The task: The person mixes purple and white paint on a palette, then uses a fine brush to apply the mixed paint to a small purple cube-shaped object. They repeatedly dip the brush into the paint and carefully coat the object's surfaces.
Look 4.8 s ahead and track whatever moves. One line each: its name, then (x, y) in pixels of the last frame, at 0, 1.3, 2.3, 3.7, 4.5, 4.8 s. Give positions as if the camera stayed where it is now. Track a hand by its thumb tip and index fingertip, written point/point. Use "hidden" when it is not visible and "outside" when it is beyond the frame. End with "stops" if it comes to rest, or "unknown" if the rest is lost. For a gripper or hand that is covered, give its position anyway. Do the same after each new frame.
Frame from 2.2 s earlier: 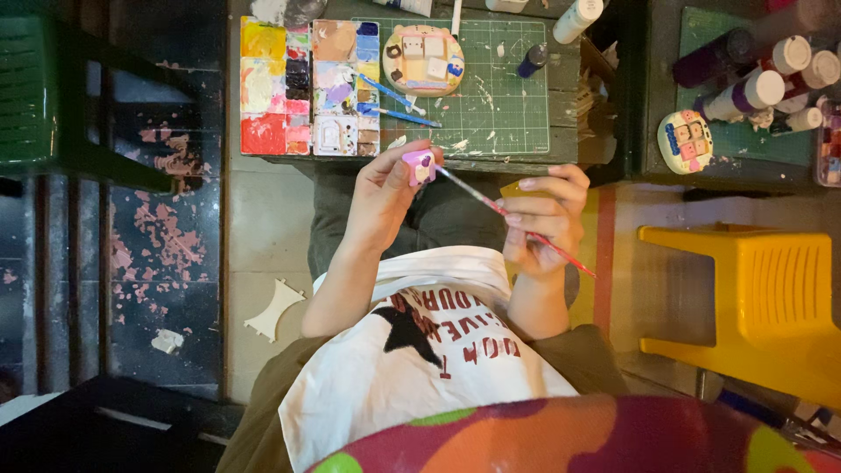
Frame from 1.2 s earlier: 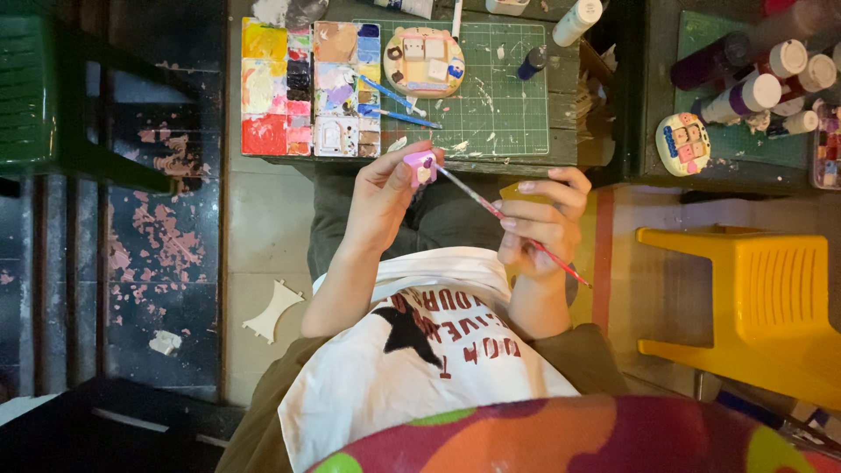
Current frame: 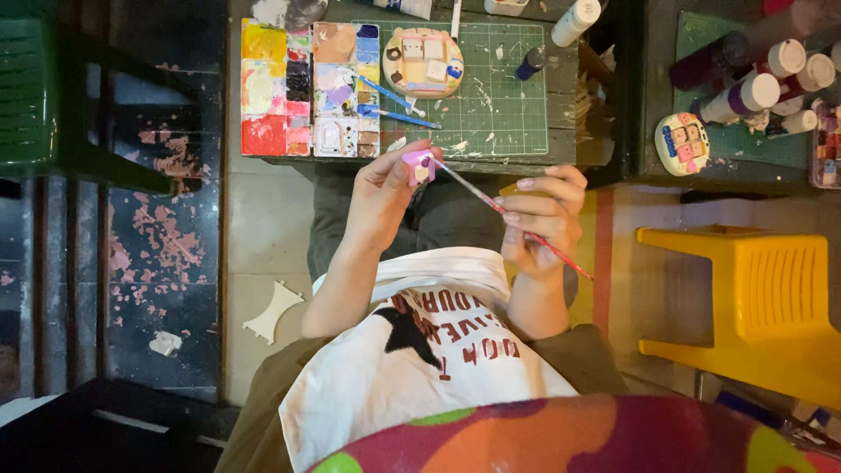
small purple cube: (419, 166) (419, 163) (419, 165) (419, 165) (414, 143) (417, 142)
red-handled fine paintbrush: (511, 218) (507, 220) (506, 221) (513, 218) (527, 169) (525, 168)
left hand: (402, 165)/(424, 144) (399, 161)/(423, 140) (403, 166)/(423, 144) (404, 164)/(423, 144) (401, 151)/(409, 134) (410, 155)/(411, 136)
right hand: (505, 219)/(515, 220) (507, 225)/(520, 221) (505, 222)/(518, 218) (513, 216)/(526, 214) (538, 178)/(539, 172) (536, 175)/(535, 171)

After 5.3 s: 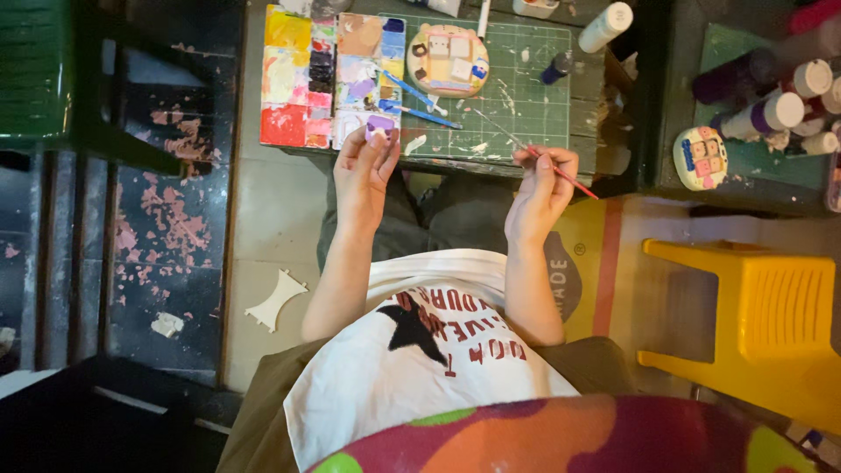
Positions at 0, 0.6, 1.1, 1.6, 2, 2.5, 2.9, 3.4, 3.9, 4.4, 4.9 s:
small purple cube: (380, 129) (334, 106) (288, 97) (289, 93) (301, 91) (338, 115) (354, 128) (357, 131) (360, 132) (362, 134) (366, 137)
red-handled fine paintbrush: (534, 152) (488, 115) (422, 96) (391, 80) (393, 78) (438, 160) (448, 182) (451, 183) (454, 194) (460, 194) (463, 201)
left hand: (377, 139)/(375, 128) (336, 118)/(327, 112) (291, 107)/(282, 104) (295, 105)/(287, 99) (303, 104)/(297, 99) (343, 127)/(331, 123) (360, 141)/(345, 137) (363, 141)/(348, 138) (367, 143)/(351, 139) (367, 145)/(353, 139) (372, 149)/(359, 142)
right hand: (545, 159)/(544, 155) (491, 115)/(492, 115) (427, 98)/(431, 98) (387, 83)/(386, 77) (390, 78)/(390, 74) (441, 168)/(452, 160) (447, 184)/(457, 180) (454, 187)/(464, 185) (453, 192)/(464, 193) (460, 195)/(469, 195) (459, 201)/(470, 201)

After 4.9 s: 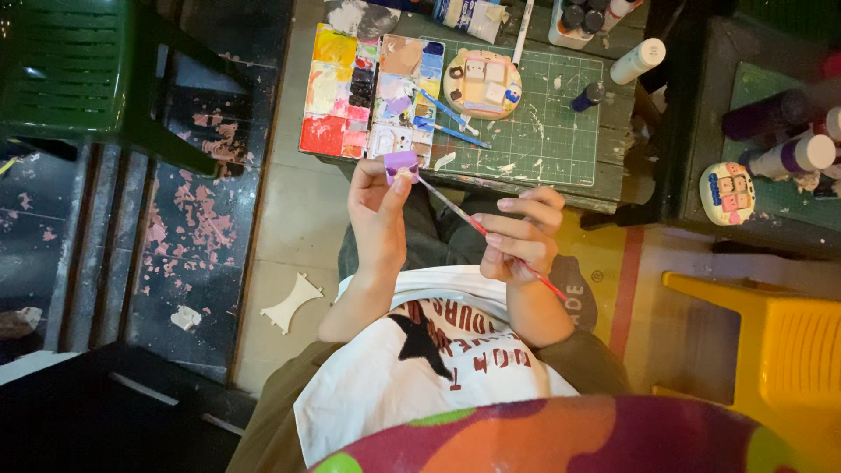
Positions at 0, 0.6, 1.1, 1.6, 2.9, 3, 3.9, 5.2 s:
small purple cube: (401, 166) (407, 167) (406, 168) (408, 170) (426, 178) (426, 178) (440, 182) (452, 188)
red-handled fine paintbrush: (491, 238) (503, 234) (503, 234) (515, 241) (535, 243) (535, 242) (550, 239) (576, 245)
left hand: (405, 178)/(393, 169) (414, 180)/(392, 176) (415, 181)/(393, 176) (416, 183)/(394, 175) (433, 192)/(417, 175) (433, 192)/(417, 175) (444, 195)/(436, 175) (456, 198)/(447, 180)
right hand: (488, 238)/(498, 238) (501, 237)/(517, 236) (496, 233)/(512, 233) (513, 243)/(529, 240) (523, 235)/(536, 235) (523, 234)/(537, 234) (540, 236)/(554, 233) (570, 244)/(583, 239)

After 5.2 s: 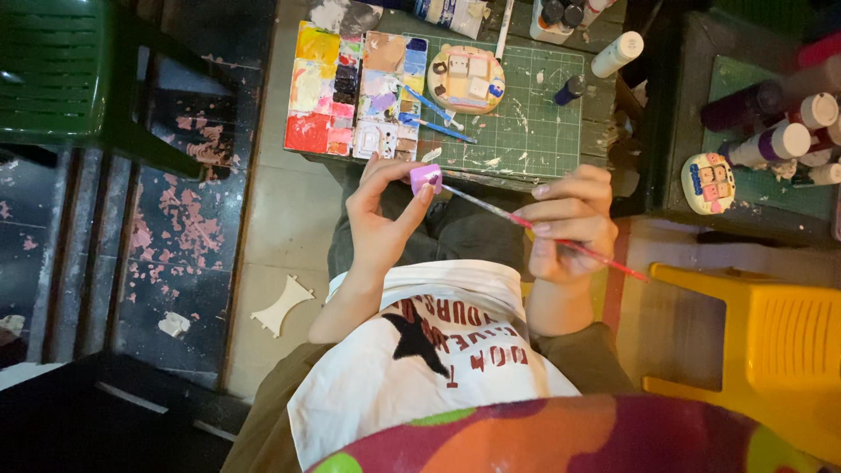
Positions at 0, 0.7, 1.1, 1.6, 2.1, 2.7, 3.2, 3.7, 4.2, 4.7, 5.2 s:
red-handled fine paintbrush: (543, 230) (534, 230) (528, 233) (535, 224) (530, 234) (534, 238) (554, 215) (550, 224) (550, 224) (530, 257) (533, 255)
left hand: (430, 189)/(420, 171) (436, 194)/(425, 175) (435, 194)/(423, 176) (434, 193)/(421, 178) (436, 192)/(424, 179) stops
right hand: (536, 229)/(550, 224) (521, 224)/(533, 219) (519, 224)/(531, 222) (525, 220)/(539, 218) (515, 223)/(530, 223) (526, 227)/(540, 227) (553, 209)/(564, 206) (549, 217)/(560, 215) (545, 218)/(559, 217) (516, 247)/(533, 250) (519, 248)/(534, 249)

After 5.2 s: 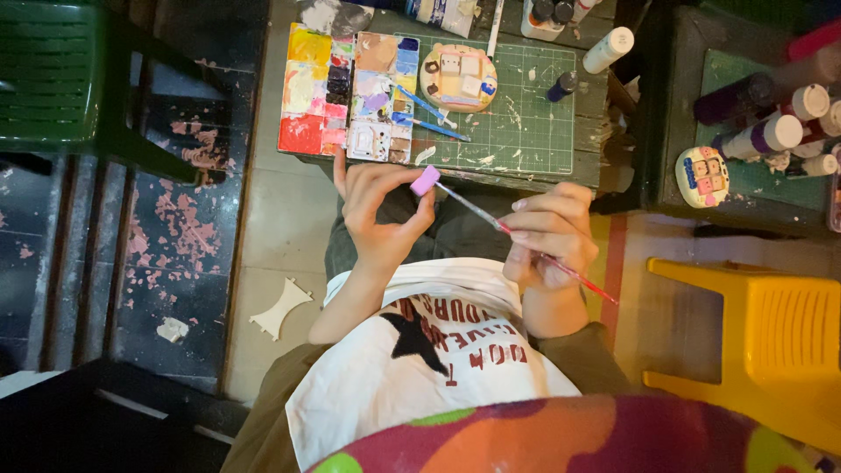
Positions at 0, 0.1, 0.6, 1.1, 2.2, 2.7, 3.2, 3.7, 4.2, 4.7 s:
red-handled fine paintbrush: (524, 242) (520, 246) (524, 240) (523, 243) (564, 201) (533, 230) (530, 229) (521, 239) (518, 238) (540, 197)
left hand: (428, 191)/(417, 176) (427, 191)/(416, 176) (428, 190)/(416, 177) (427, 190)/(415, 179) (422, 178)/(415, 152) (429, 185)/(419, 155) (429, 183)/(416, 154) (422, 182)/(416, 154) (423, 183)/(420, 156) (433, 190)/(422, 160)
right hand: (510, 235)/(525, 236) (510, 235)/(525, 236) (511, 235)/(525, 235) (511, 233)/(526, 234) (571, 198)/(580, 196) (529, 226)/(540, 226) (526, 227)/(539, 225) (517, 235)/(531, 235) (511, 233)/(526, 236) (524, 199)/(520, 197)

